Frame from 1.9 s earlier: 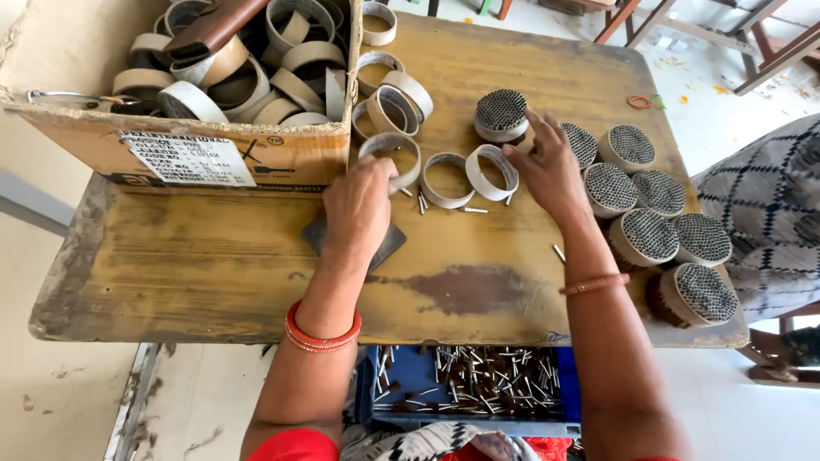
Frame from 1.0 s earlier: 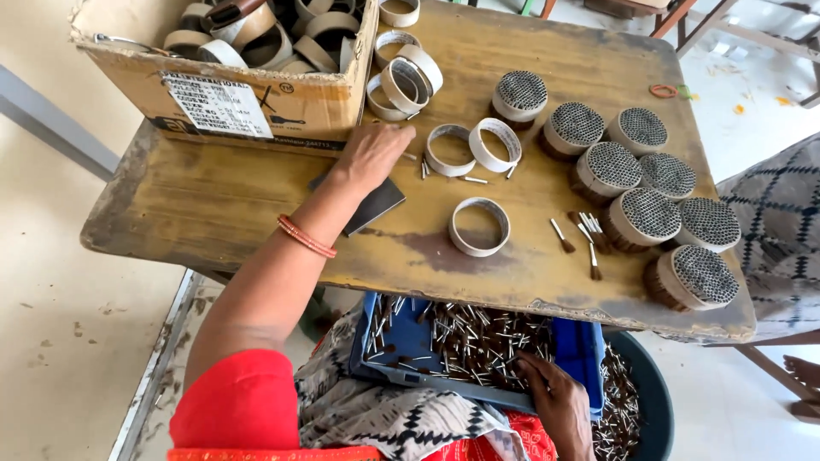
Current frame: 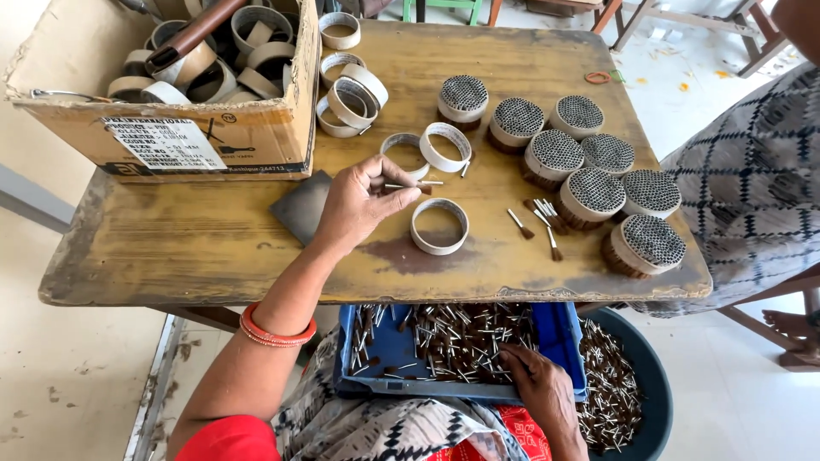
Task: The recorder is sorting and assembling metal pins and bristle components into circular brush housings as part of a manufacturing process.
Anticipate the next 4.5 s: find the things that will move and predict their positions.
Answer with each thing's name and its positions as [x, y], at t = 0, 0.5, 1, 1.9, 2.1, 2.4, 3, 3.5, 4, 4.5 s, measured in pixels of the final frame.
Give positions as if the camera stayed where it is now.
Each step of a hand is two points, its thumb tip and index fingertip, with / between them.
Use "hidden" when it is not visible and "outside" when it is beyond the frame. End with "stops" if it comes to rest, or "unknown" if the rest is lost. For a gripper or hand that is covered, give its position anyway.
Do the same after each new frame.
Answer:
small brush with metal pin: [407, 187] [350, 153] stops
bunch of small bristle pins: hidden hidden hidden hidden hidden hidden [478, 322] [487, 339] [479, 313] [478, 338]
left hand: [415, 191]/[411, 183] [407, 183]/[408, 174] [495, 311]/[495, 277] [445, 290]/[429, 266] [471, 322]/[459, 283] [445, 388]/[460, 305] [483, 325]/[471, 318] [483, 365]/[497, 321] [491, 324]/[490, 312] [493, 318]/[495, 324]
right hand: [506, 357]/[505, 346] [504, 355]/[503, 346] [487, 400]/[490, 401] [482, 314]/[494, 293] [489, 304]/[496, 298] [450, 372]/[474, 318] [470, 352]/[478, 329] [483, 350]/[500, 314] [489, 331]/[496, 329] [509, 332]/[511, 317]

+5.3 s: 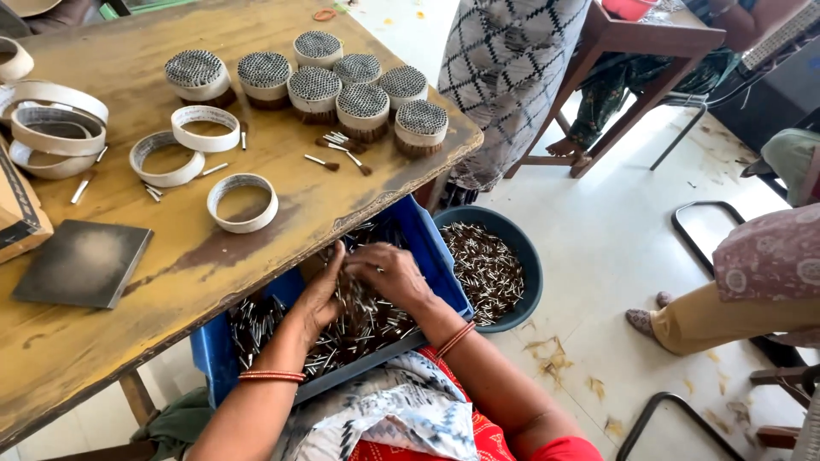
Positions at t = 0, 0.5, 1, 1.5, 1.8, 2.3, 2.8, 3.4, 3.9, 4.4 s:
bunch of small bristle pins: [348, 288] [351, 279] [349, 265] [347, 277] [333, 282] [359, 299] [351, 280] [355, 297] [326, 276] [340, 268]
blue plastic crate: [331, 305] [331, 305] [331, 305] [331, 305] [331, 305] [354, 303] [344, 305] stops
left hand: [340, 247]/[358, 260] [366, 284]/[359, 265] [365, 282]/[348, 250] [346, 258]/[353, 259] [343, 261]/[343, 262] [380, 293]/[376, 295] [371, 288]/[364, 268] [373, 286]/[373, 281] [324, 255]/[333, 260] [346, 255]/[356, 255]
right hand: [362, 259]/[359, 251] [358, 279]/[345, 275] [346, 267]/[347, 243] [367, 260]/[358, 247] [338, 331]/[342, 313] [385, 377]/[381, 371] [347, 275]/[348, 263] [360, 272]/[355, 266] [343, 308]/[316, 296] [336, 309]/[336, 286]

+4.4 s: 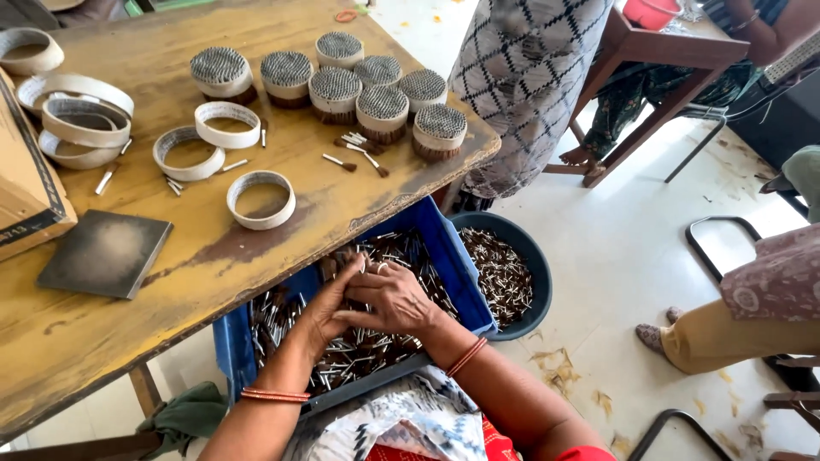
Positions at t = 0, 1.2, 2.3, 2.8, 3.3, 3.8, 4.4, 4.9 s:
left hand: [358, 259]/[367, 259] [371, 288]/[366, 265] [355, 262]/[371, 269] [370, 279]/[365, 265] [374, 278]/[373, 272] [377, 285]/[372, 271] [375, 280]/[375, 277] [341, 261]/[346, 263]
right hand: [347, 312]/[348, 290] [355, 301]/[353, 261] [365, 292]/[363, 275] [436, 226]/[452, 199] [398, 241]/[398, 204] [320, 404]/[269, 339] [401, 233]/[391, 243] [363, 316]/[348, 309]

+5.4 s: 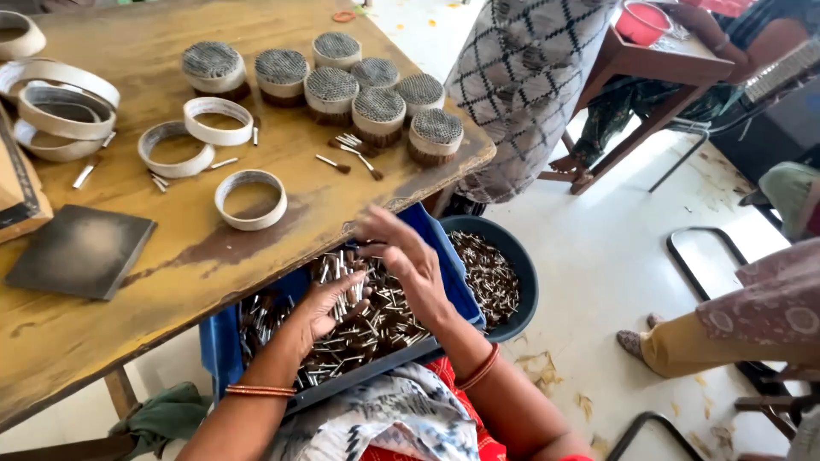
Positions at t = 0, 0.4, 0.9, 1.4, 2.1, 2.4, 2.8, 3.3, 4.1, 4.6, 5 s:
bunch of small bristle pins: [340, 282] [342, 281] [339, 285] [342, 284] [346, 286] [337, 276] [352, 275] [349, 288] [358, 283] [341, 290] [332, 282]
left hand: [360, 276]/[358, 268] [364, 281]/[359, 270] [362, 286]/[356, 271] [366, 288]/[361, 275] [370, 296]/[367, 277] [350, 263]/[350, 259] [366, 276]/[370, 269] [373, 302]/[376, 268] [368, 301]/[366, 261] [369, 307]/[369, 275] [358, 281]/[351, 261]
right hand: [371, 265]/[361, 234] [400, 228]/[384, 199] [517, 162]/[520, 146] [505, 164]/[483, 185] [361, 281]/[359, 271] [352, 299]/[349, 286] [371, 309]/[359, 295] [336, 323]/[334, 258] [363, 270]/[362, 270] [342, 319]/[329, 259] [351, 291]/[346, 279]

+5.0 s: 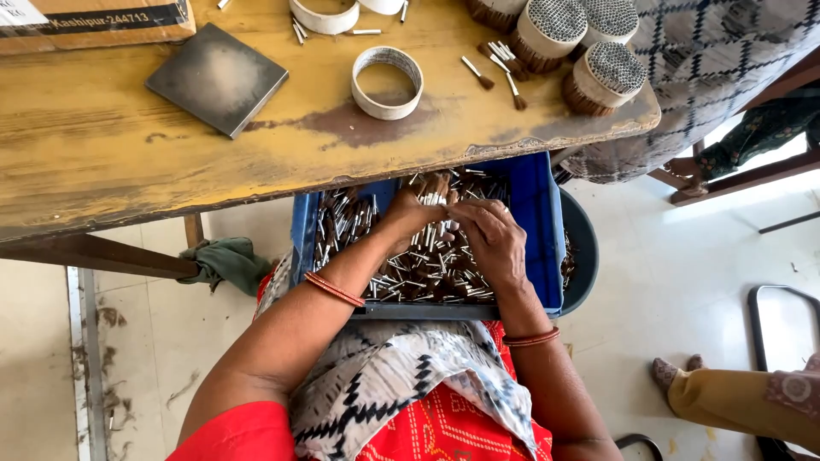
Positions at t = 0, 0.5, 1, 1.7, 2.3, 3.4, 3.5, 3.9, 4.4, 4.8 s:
bunch of small bristle pins: [433, 202] [431, 203] [435, 205] [441, 213] [442, 222] [441, 211] [442, 211] [436, 199] [442, 201] [453, 207]
left hand: [456, 210]/[452, 188] [447, 194]/[451, 190] [455, 206]/[457, 194] [449, 224]/[450, 199] [462, 235]/[469, 215] [450, 226]/[450, 203] [448, 224]/[454, 207] [452, 198]/[455, 188] [452, 208]/[453, 190] [463, 228]/[471, 202]
right hand: [456, 219]/[455, 205] [436, 249]/[420, 233] [422, 252]/[438, 201] [457, 223]/[454, 198] [436, 247]/[454, 181] [450, 226]/[444, 213] [449, 228]/[443, 210] [451, 225]/[452, 214] [447, 228]/[450, 217] [472, 200]/[481, 178]

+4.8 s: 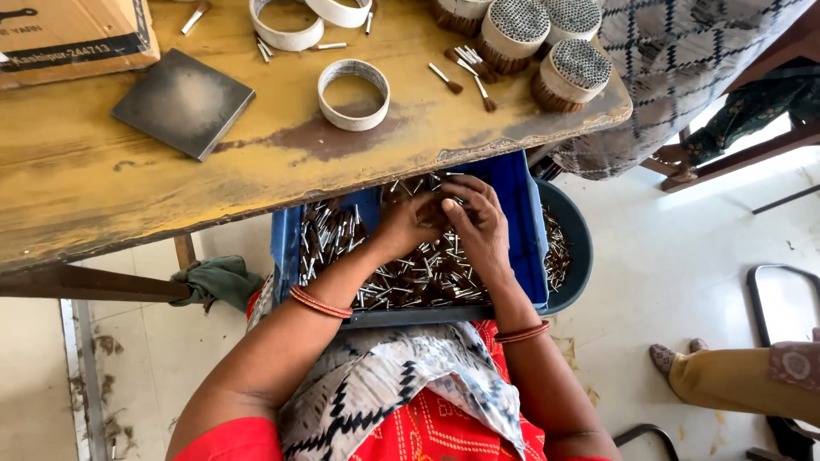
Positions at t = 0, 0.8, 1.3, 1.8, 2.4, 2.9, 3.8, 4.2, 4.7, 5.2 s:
bunch of small bristle pins: [432, 210] [432, 204] [421, 220] [420, 208] [428, 207] [429, 217] [432, 222] [438, 223] [442, 230] [415, 209]
left hand: [444, 230]/[450, 203] [450, 224]/[447, 199] [443, 246]/[451, 215] [423, 192]/[437, 192] [439, 226]/[442, 214] [439, 239]/[444, 223] [434, 249]/[431, 173] [442, 250]/[436, 172] [442, 255]/[443, 174] [435, 219]/[436, 204]
right hand: [448, 202]/[455, 180] [471, 193]/[467, 193] [413, 251]/[416, 191] [420, 241]/[412, 230] [431, 230]/[447, 183] [422, 255]/[431, 190] [441, 214]/[437, 205] [447, 219]/[438, 204] [448, 208]/[444, 207] [415, 240]/[439, 190]

